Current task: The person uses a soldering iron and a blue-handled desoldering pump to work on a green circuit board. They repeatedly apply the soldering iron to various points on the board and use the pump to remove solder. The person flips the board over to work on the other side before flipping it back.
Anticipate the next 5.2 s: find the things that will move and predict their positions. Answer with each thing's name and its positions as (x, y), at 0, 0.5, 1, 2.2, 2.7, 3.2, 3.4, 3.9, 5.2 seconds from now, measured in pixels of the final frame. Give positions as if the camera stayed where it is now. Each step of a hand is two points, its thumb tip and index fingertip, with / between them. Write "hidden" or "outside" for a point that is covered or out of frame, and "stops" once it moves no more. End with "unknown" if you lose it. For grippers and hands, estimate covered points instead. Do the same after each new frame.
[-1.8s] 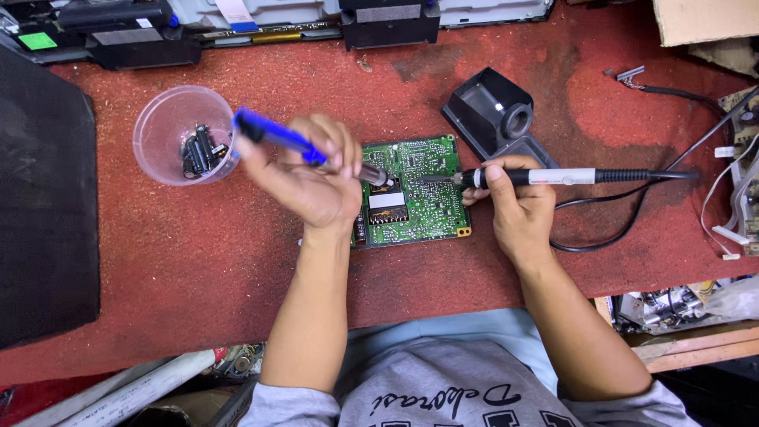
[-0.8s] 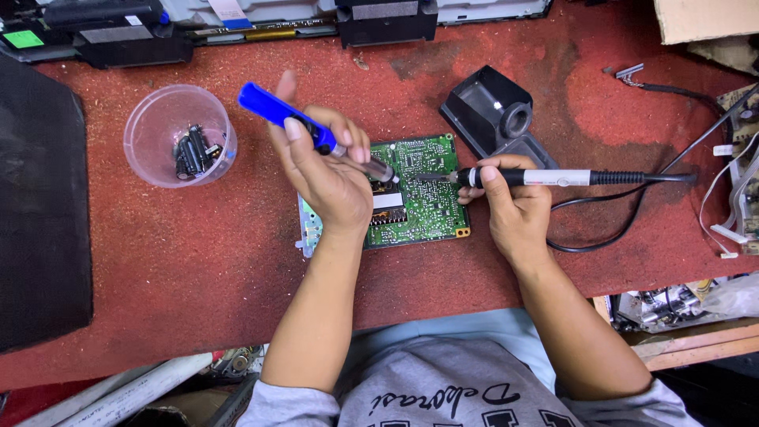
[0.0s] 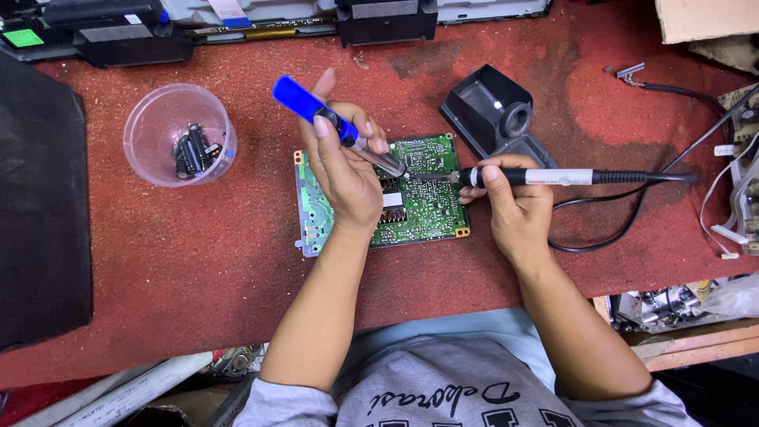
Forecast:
blue and silver desoldering pump: (347, 134) (358, 133) (420, 127) (307, 146) (322, 137) (350, 132) (360, 132) (400, 125) (323, 126)
black and white soldering iron: (533, 177) (530, 176) (572, 174) (538, 176) (531, 177) (533, 177) (535, 177) (563, 172) (531, 176)
left hand: (320, 121)/(329, 79) (339, 120)/(350, 80) (435, 137)/(421, 86) (263, 123)/(274, 70) (285, 121)/(296, 75) (332, 122)/(348, 81) (346, 123)/(360, 84) (415, 130)/(417, 86) (290, 111)/(321, 80)
right hand: (490, 167)/(487, 165) (492, 167)/(489, 166) (533, 155)/(524, 152) (495, 166)/(492, 165) (488, 168)/(486, 168) (491, 168)/(488, 166) (492, 168)/(490, 166) (519, 158)/(512, 156) (489, 166)/(487, 164)

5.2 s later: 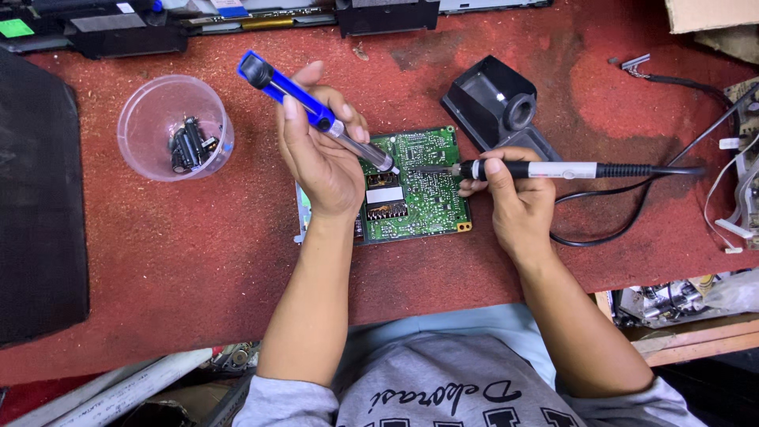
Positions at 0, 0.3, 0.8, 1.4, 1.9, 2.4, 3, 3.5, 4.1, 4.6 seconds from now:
blue and silver desoldering pump: (321, 119) (322, 120) (308, 136) (307, 127) (344, 117) (391, 109) (319, 99) (296, 107) (330, 134) (275, 134)
black and white soldering iron: (535, 170) (533, 169) (533, 169) (533, 167) (547, 167) (567, 164) (542, 169) (538, 166) (553, 166) (554, 166)
left hand: (288, 102)/(319, 71) (287, 104)/(322, 74) (244, 117)/(294, 81) (267, 103)/(260, 57) (317, 97)/(339, 69) (393, 113)/(408, 72) (318, 86)/(290, 46) (269, 96)/(263, 53) (263, 112)/(340, 116) (184, 140)/(237, 25)
right hand: (492, 160)/(489, 158) (491, 161)/(488, 158) (482, 160)/(479, 155) (491, 158)/(486, 158) (504, 154)/(498, 154) (525, 149)/(518, 148) (500, 159)/(497, 156) (497, 157)/(491, 158) (509, 152)/(499, 150) (512, 154)/(504, 153)

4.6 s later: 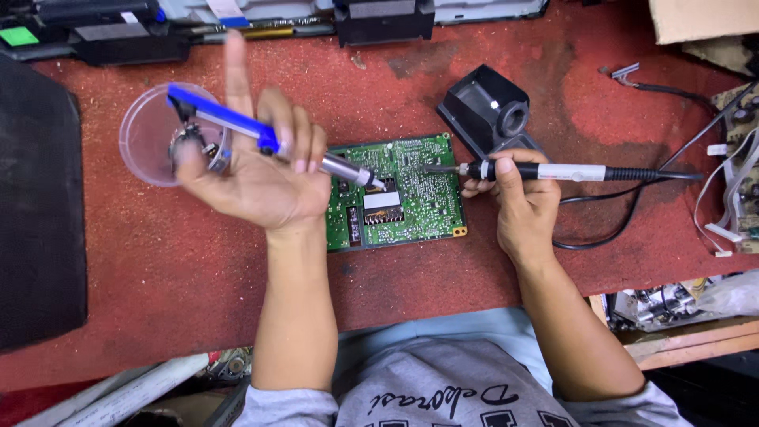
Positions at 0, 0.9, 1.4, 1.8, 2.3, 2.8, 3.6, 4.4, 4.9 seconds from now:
blue and silver desoldering pump: (273, 140) (301, 129) (312, 109) (306, 132) (361, 125) (410, 119) (276, 118) (165, 150) (273, 118)
black and white soldering iron: (544, 171) (526, 172) (526, 174) (524, 173) (548, 170) (555, 169) (530, 168) (525, 167) (506, 167)
left hand: (185, 145)/(237, 35) (254, 107)/(270, 62) (302, 100)/(286, 51) (253, 113)/(318, 108) (350, 115)/(385, 98) (427, 127)/(435, 106) (263, 104)/(270, 70) (123, 146)/(86, 98) (242, 105)/(263, 64)
right hand: (504, 159)/(497, 158) (485, 165)/(480, 163) (484, 167)/(481, 163) (475, 165)/(470, 162) (507, 157)/(499, 155) (508, 155)/(502, 151) (490, 160)/(484, 159) (483, 154)/(477, 152) (458, 159)/(455, 155)

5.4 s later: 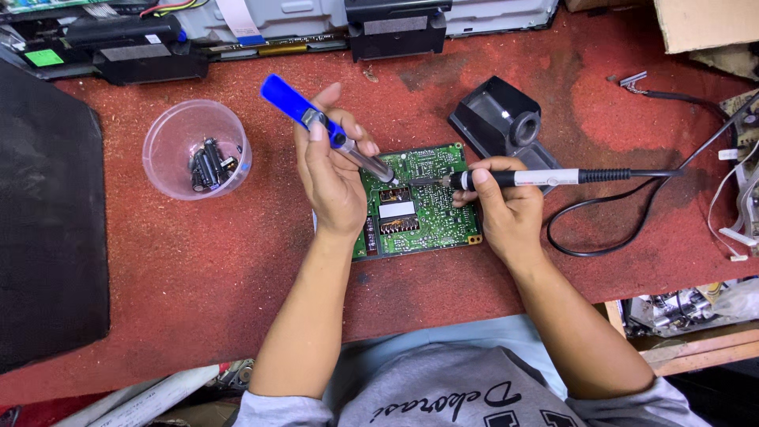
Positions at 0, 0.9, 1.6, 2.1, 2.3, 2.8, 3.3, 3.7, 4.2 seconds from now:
blue and silver desoldering pump: (334, 136) (342, 137) (343, 137) (343, 138) (340, 136) (339, 137) (338, 136) (323, 158) (322, 149)
left hand: (316, 125)/(333, 89) (327, 128)/(341, 92) (326, 127)/(342, 93) (327, 126)/(342, 92) (323, 127)/(339, 91) (322, 126)/(338, 90) (320, 125)/(338, 91) (240, 174)/(338, 158) (265, 137)/(337, 135)
right hand: (471, 173)/(468, 168) (476, 173)/(472, 169) (473, 180)/(478, 173) (478, 170)/(481, 167) stops

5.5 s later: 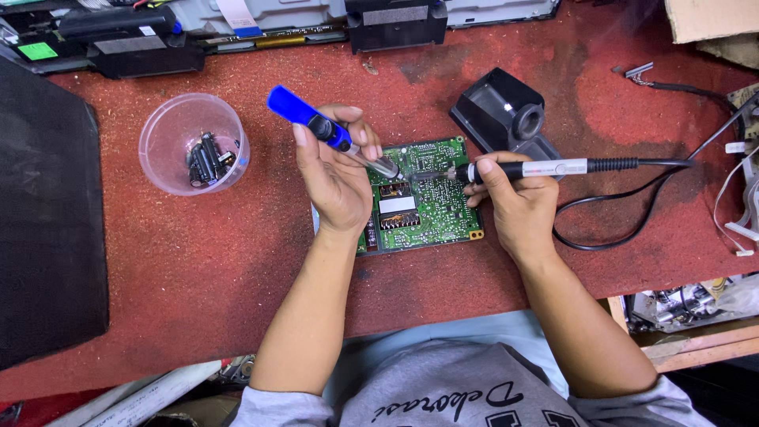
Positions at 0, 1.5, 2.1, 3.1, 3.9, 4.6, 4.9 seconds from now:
blue and silver desoldering pump: (339, 139) (358, 139) (316, 121) (312, 132) (289, 146) (342, 139) (356, 139)
black and white soldering iron: (529, 168) (545, 166) (540, 165) (527, 169) (525, 169) (540, 165) (543, 166)
left hand: (297, 129)/(355, 112) (330, 133)/(382, 114) (324, 113)/(304, 74) (261, 129)/(322, 96) (261, 125)/(234, 76) (321, 127)/(327, 86) (340, 128)/(346, 85)
right hand: (482, 159)/(481, 159) (498, 154)/(495, 153) (494, 156)/(492, 155) (480, 161)/(480, 158) (480, 163)/(477, 162) (495, 157)/(490, 158) (495, 155)/(493, 153)

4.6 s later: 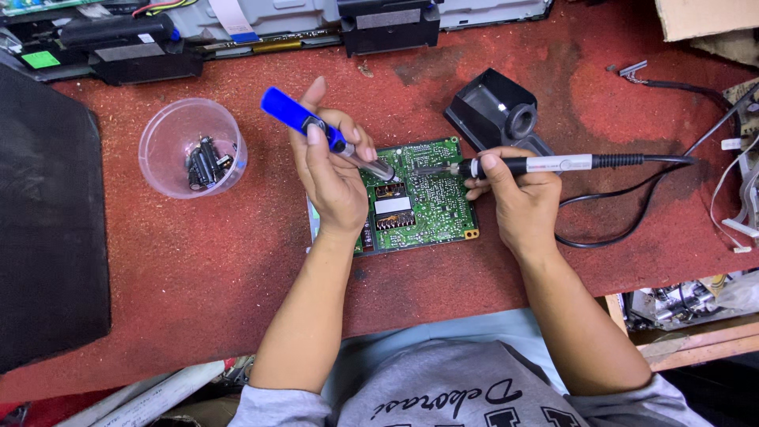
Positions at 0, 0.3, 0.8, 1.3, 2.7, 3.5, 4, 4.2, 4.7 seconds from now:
blue and silver desoldering pump: (334, 140) (349, 140) (370, 128) (284, 124) (206, 149) (231, 124) stops
black and white soldering iron: (533, 164) (535, 164) (535, 164) (501, 171) stops
left hand: (314, 129)/(320, 89) (332, 129)/(338, 87) (390, 127)/(396, 110) (249, 114)/(271, 70) (162, 141)/(152, 94) (189, 120)/(188, 71) (188, 119)/(176, 71) (186, 119)/(173, 73) (182, 120)/(174, 71)
right hand: (488, 156)/(484, 157) (489, 154)/(486, 153) (487, 155)/(485, 151) (455, 169)/(455, 163) stops

